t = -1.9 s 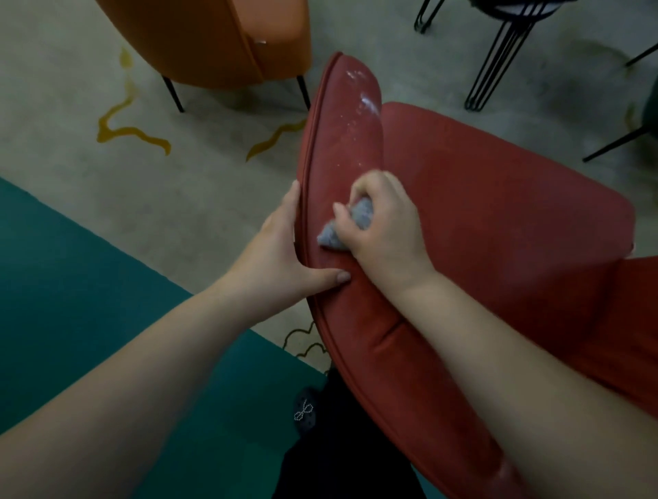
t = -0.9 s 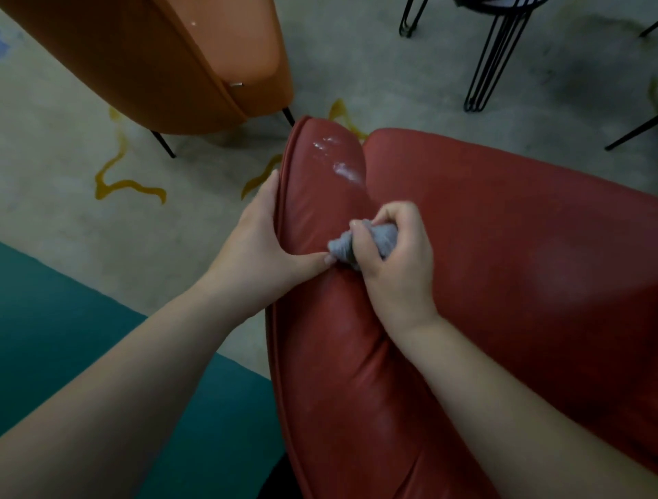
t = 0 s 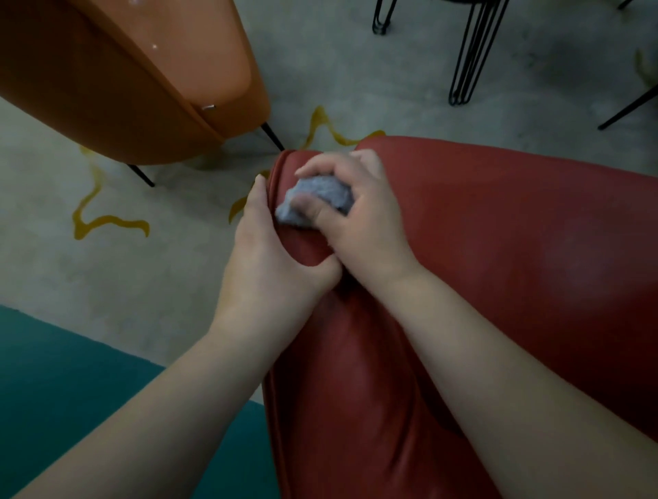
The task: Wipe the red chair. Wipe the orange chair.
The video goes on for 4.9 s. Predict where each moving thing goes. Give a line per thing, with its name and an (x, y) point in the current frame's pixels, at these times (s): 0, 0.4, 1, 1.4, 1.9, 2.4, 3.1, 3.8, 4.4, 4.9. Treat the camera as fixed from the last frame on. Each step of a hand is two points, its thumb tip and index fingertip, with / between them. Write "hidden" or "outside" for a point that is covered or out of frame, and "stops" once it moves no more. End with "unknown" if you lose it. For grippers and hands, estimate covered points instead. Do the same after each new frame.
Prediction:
small gray-blue cloth: (316, 199) (324, 168) (345, 147) (358, 203) (415, 255) (353, 146) outside outside outside outside
left hand: (349, 256)/(263, 171) (348, 257)/(274, 163) (345, 254)/(274, 163) (342, 252)/(272, 164) (341, 243)/(268, 164) (185, 183)/(177, 123) outside outside outside outside
right hand: (297, 192)/(305, 175) (301, 162)/(311, 147) (331, 132)/(337, 139) (345, 191)/(352, 195) (400, 244)/(405, 245) (335, 112)/(354, 115) outside outside outside outside

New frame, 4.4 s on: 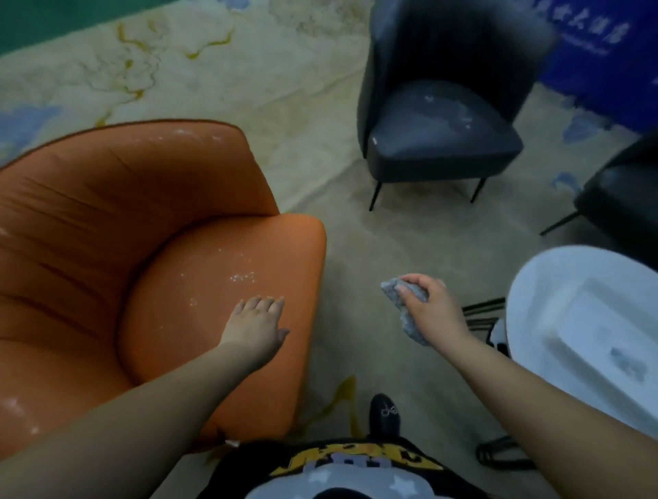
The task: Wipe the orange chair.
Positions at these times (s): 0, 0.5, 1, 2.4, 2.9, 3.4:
small gray-blue cloth: (406, 301) (315, 240) (259, 215) hidden hidden (237, 352)
left hand: (289, 323)/(282, 291) (252, 324)/(221, 302) (222, 305)/(188, 297) unknown
right hand: (399, 287)/(399, 282) (303, 244)/(300, 231) (247, 217)/(243, 209) unknown

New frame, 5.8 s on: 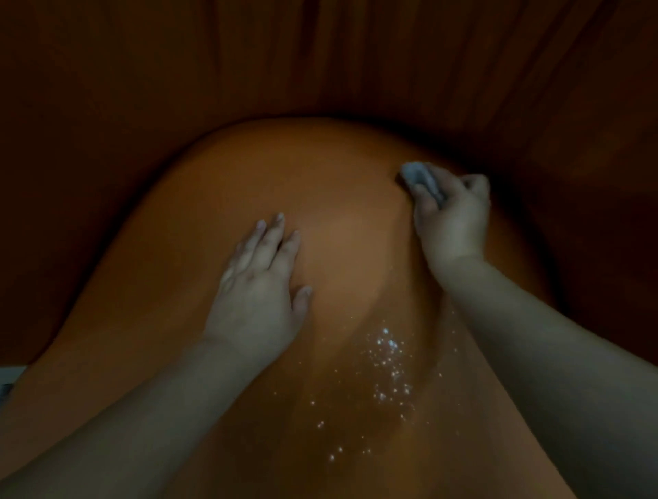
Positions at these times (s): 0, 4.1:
small gray-blue cloth: (423, 182) (363, 350)
left hand: (311, 278)/(296, 218) (237, 429)/(224, 345)
right hand: (415, 184)/(425, 165) (348, 358)/(355, 332)

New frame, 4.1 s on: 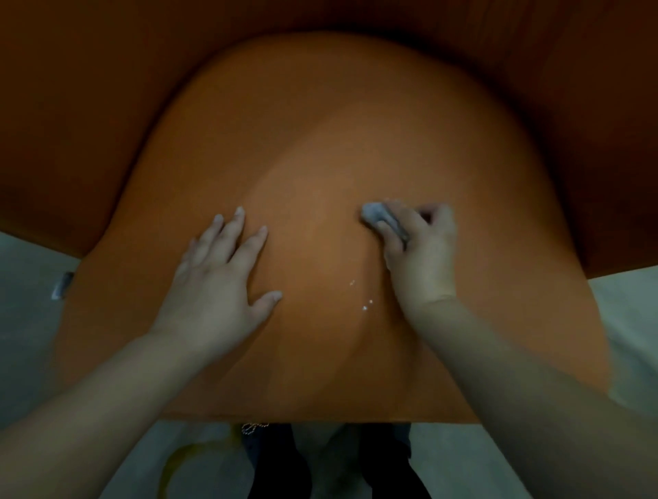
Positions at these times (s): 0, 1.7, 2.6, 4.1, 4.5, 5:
small gray-blue cloth: (383, 221) (392, 249) (465, 127) hidden hidden outside
left hand: (280, 288)/(261, 218) (320, 261)/(319, 205) (187, 182)/(150, 47) unknown
right hand: (371, 229)/(374, 208) (385, 264)/(376, 237) (462, 138)/(451, 76) unknown

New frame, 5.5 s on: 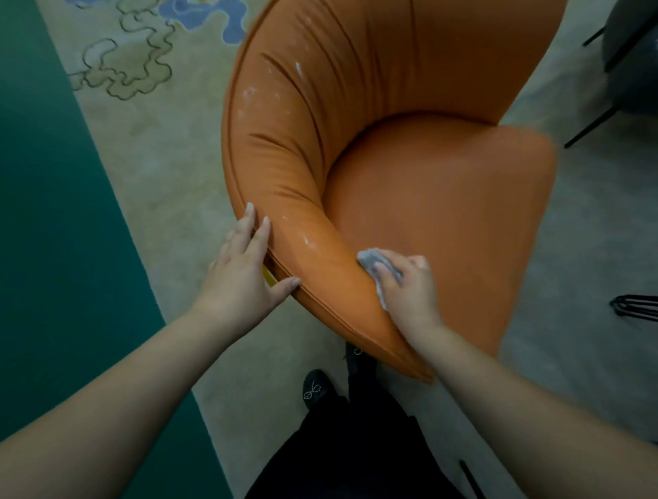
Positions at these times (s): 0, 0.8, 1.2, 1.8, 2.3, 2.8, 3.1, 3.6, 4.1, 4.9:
small gray-blue cloth: (379, 269) (332, 219) (292, 196) (282, 174) (253, 131) (261, 105) (275, 77) (301, 69) (320, 98) (320, 18)
left hand: (300, 278)/(264, 211) (293, 268)/(245, 195) (289, 250)/(240, 178) (257, 185)/(228, 107) (252, 153)/(226, 84) (255, 125)/(236, 52) (264, 115)/(241, 42) (273, 96)/(249, 24) (296, 67)/outside (294, 62)/outside
right hand: (378, 263)/(377, 245) (329, 215)/(328, 197) (286, 196)/(287, 174) (274, 174)/(274, 148) (240, 128)/(248, 109) (246, 104)/(257, 98) (263, 75)/(274, 70) (291, 69)/(297, 58) (311, 92)/(315, 94) (310, 16)/(320, 9)

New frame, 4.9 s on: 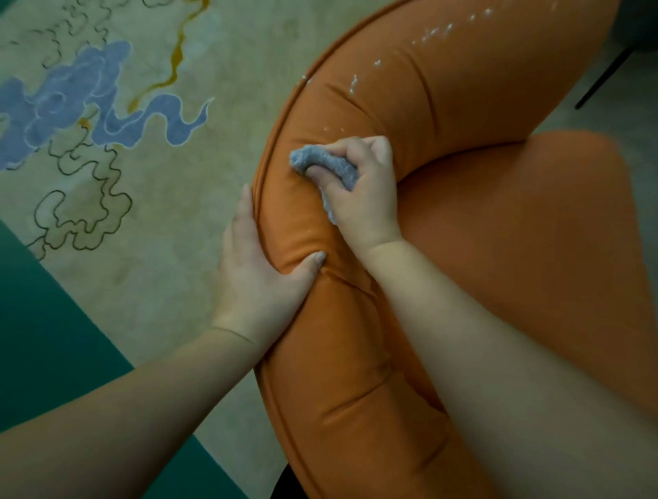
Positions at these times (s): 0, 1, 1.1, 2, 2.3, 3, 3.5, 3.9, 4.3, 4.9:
small gray-blue cloth: (326, 168) (328, 157) (333, 168) (373, 150) (334, 72) (307, 92) (343, 90) (340, 81) (355, 78) (428, 39)
left hand: (322, 253)/(244, 184) (321, 252)/(244, 178) (321, 253)/(244, 179) (315, 203)/(276, 106) (312, 195)/(279, 98) (316, 142)/(311, 100) (310, 118)/(325, 98) (315, 87)/(340, 52) (343, 61)/outside (389, 41)/outside
right hand: (312, 172)/(320, 156) (316, 156)/(322, 146) (323, 168)/(329, 159) (361, 141)/(374, 136) (324, 74)/(326, 61) (296, 90)/(300, 77) (335, 84)/(339, 66) (337, 72)/(337, 56) (350, 73)/(356, 56) (422, 31)/(435, 17)

